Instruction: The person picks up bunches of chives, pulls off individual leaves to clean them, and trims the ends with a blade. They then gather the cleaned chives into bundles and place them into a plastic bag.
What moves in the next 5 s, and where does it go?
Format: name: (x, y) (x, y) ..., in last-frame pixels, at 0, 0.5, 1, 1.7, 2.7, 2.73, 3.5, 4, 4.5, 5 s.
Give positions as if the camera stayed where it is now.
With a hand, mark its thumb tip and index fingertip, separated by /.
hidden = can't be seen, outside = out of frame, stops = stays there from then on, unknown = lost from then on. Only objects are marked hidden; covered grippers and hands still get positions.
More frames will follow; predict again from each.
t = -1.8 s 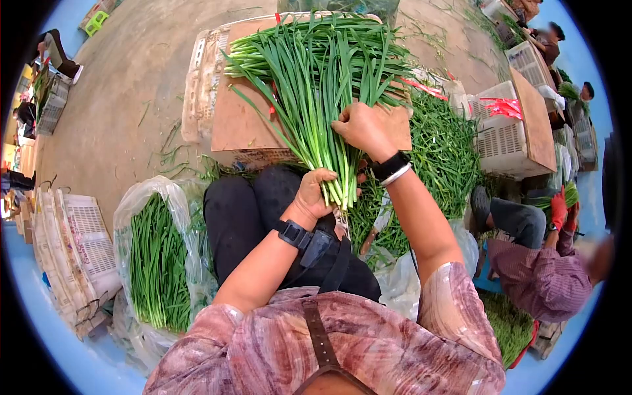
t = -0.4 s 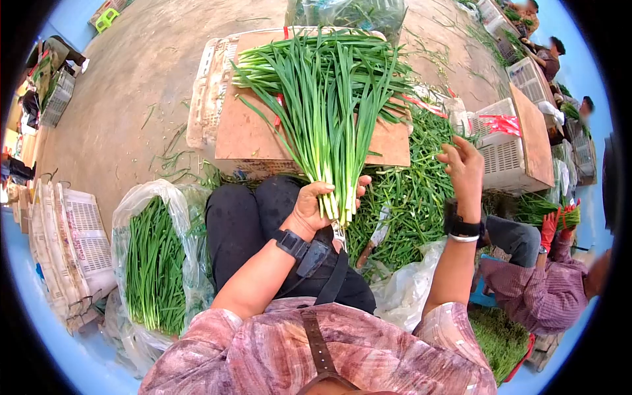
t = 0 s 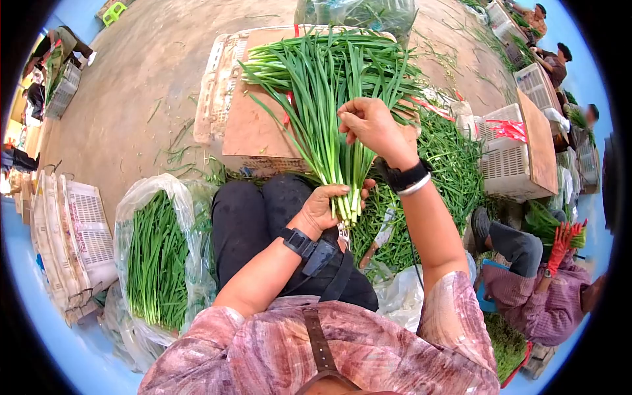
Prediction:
bunch of green chives: (331, 123) (328, 128) (329, 130) (333, 131) (339, 123) (342, 122) (355, 130) (351, 130) (349, 137) (347, 134)
left hand: (346, 188)/(367, 178) (342, 189)/(365, 183) (344, 189)/(364, 183) (342, 171)/(356, 176) (360, 194)/(360, 183) (360, 191)/(359, 179) (350, 173)/(358, 168) (353, 184)/(359, 182) (340, 174)/(354, 174) (353, 182)/(365, 180)
right hand: (342, 115)/(339, 117) (333, 116)/(334, 113) (328, 126)/(340, 127) (352, 124)/(360, 127) (356, 165)/(361, 144) (351, 166)/(360, 138) (370, 150)/(354, 148) (360, 158)/(352, 163) (364, 157)/(355, 153) (361, 150)/(350, 159)

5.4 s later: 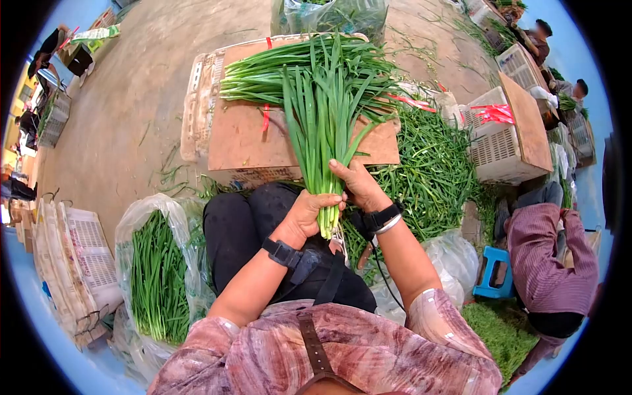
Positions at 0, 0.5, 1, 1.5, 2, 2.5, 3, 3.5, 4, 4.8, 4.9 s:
bunch of green chives: (324, 136) (343, 131) (342, 143) (342, 147) (342, 147) (340, 144) (343, 150) (341, 148) (346, 142) stops
left hand: (338, 197)/(340, 189) (349, 203)/(340, 184) (340, 191)/(346, 189) (346, 206)/(348, 196) (350, 212)/(349, 201) (349, 210)/(346, 196) (345, 211)/(349, 195) (340, 204)/(343, 198) (349, 208)/(348, 194) (344, 197)/(347, 192) (347, 201)/(350, 198)
right hand: (331, 161)/(325, 166) (336, 167)/(327, 161) (348, 167)/(341, 166) (337, 169)/(334, 174) (360, 101)/(362, 96) (356, 126)/(355, 126) (367, 111)/(373, 121) (403, 93)/(403, 100) (386, 172)/(388, 173) (355, 177)/(346, 173) (354, 174)/(343, 171)

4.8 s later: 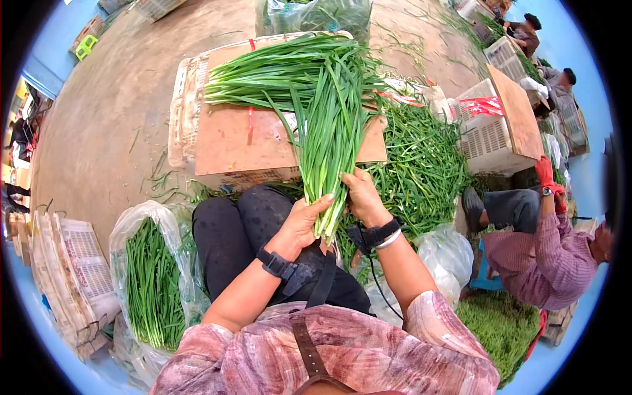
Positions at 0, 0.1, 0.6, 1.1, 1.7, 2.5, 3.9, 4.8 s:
bunch of green chives: (329, 143) (330, 144) (333, 148) (333, 144) (331, 150) (334, 150) (357, 117) (349, 150)
left hand: (330, 197)/(334, 192) (334, 201)/(337, 197) (318, 195)/(337, 195) (327, 200)/(337, 198) (315, 190)/(339, 189) (319, 201)/(330, 195) (341, 210)/(325, 186) (352, 220)/(350, 214)
right hand: (341, 176)/(332, 172) (340, 173)/(329, 170) (366, 153)/(361, 165) (333, 184)/(331, 182) (351, 173)/(353, 167) (308, 212)/(314, 209) (321, 181)/(325, 168) (351, 187)/(331, 182)

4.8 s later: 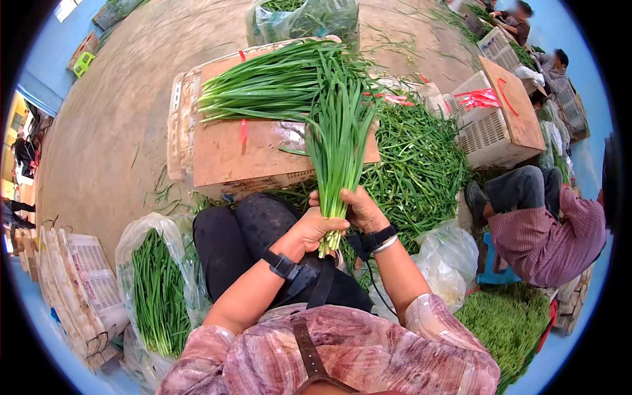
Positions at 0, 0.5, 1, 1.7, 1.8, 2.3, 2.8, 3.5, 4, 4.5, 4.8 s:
bunch of green chives: (339, 153) (340, 110) (286, 64) (407, 97) (416, 100) (486, 126) (478, 130) (475, 133) (450, 141) stops
left hand: (346, 222)/(344, 217) (332, 175)/(331, 135) (311, 87)/(301, 65) (332, 154)/(329, 133) (352, 166)/(349, 146) (329, 190)/(332, 181) (401, 175)/(399, 165) (360, 165)/(359, 158) (390, 170)/(401, 170) (392, 178)/(398, 166) (388, 174)/(392, 167)
right hand: (342, 189)/(323, 186) (329, 181)/(332, 147) (280, 120)/(297, 63) (397, 94)/(394, 79) (406, 98)/(402, 81) (479, 129)/(477, 100) (454, 141)/(455, 108) (454, 139)/(455, 116) (427, 148)/(424, 132) (427, 149)/(423, 134) (421, 151)/(419, 139)

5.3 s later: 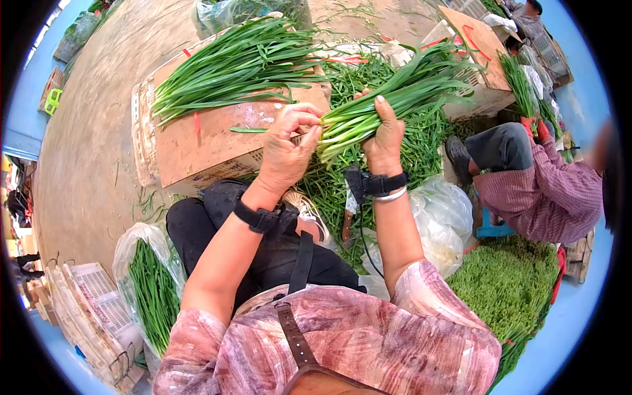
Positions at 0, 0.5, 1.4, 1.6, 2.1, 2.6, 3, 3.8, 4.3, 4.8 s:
bunch of green chives: (397, 97) (427, 93) (332, 165) (314, 182) (270, 200) (219, 33) (220, 65) (227, 64) (231, 59) (231, 59)
left hand: (319, 128)/(318, 124) (318, 143)/(305, 104) (252, 195)/(253, 176) (265, 190)/(266, 180) (214, 213)/(211, 209) (159, 84)/(148, 72) (128, 94)/(129, 91) (91, 185)/(91, 177) (174, 341)/(152, 346) (174, 345)/(163, 341)
right hand: (376, 98)/(371, 92) (410, 97)/(403, 88) (433, 140)/(429, 137) (426, 160)/(441, 140) (254, 226)/(238, 183) (173, 50)/(169, 48) (189, 77)/(183, 69) (192, 86)/(167, 73) (154, 109)/(135, 100) (111, 225)/(104, 218)

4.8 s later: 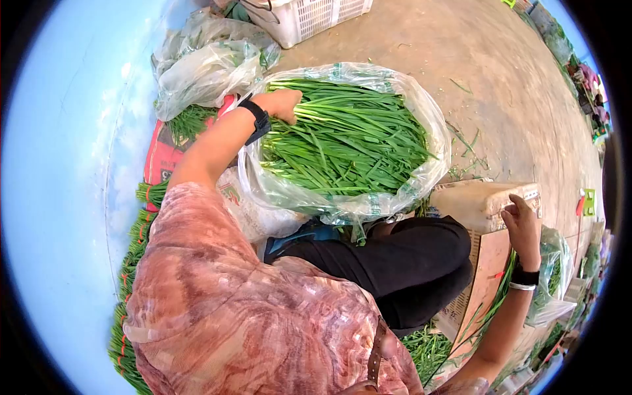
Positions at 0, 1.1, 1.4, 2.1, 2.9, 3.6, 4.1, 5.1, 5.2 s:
bunch of green chives: (341, 111) (361, 102) (447, 117) (448, 253) (461, 332) (448, 353) (443, 355) stops
left hand: (290, 122)/(296, 102) (298, 115)/(297, 94) (308, 118)/(304, 92) (490, 230)/(477, 292) (435, 347)/(440, 344) (431, 369)/(430, 362) (431, 373)/(428, 369) stops
right hand: (506, 213)/(511, 196) (342, 89)/(344, 83) (482, 87)/(483, 82) (534, 249)/(531, 245) (479, 383)/(491, 356) (445, 372)/(451, 368) (440, 375)/(439, 374) (435, 386)/(427, 386) (433, 381)/(425, 377)

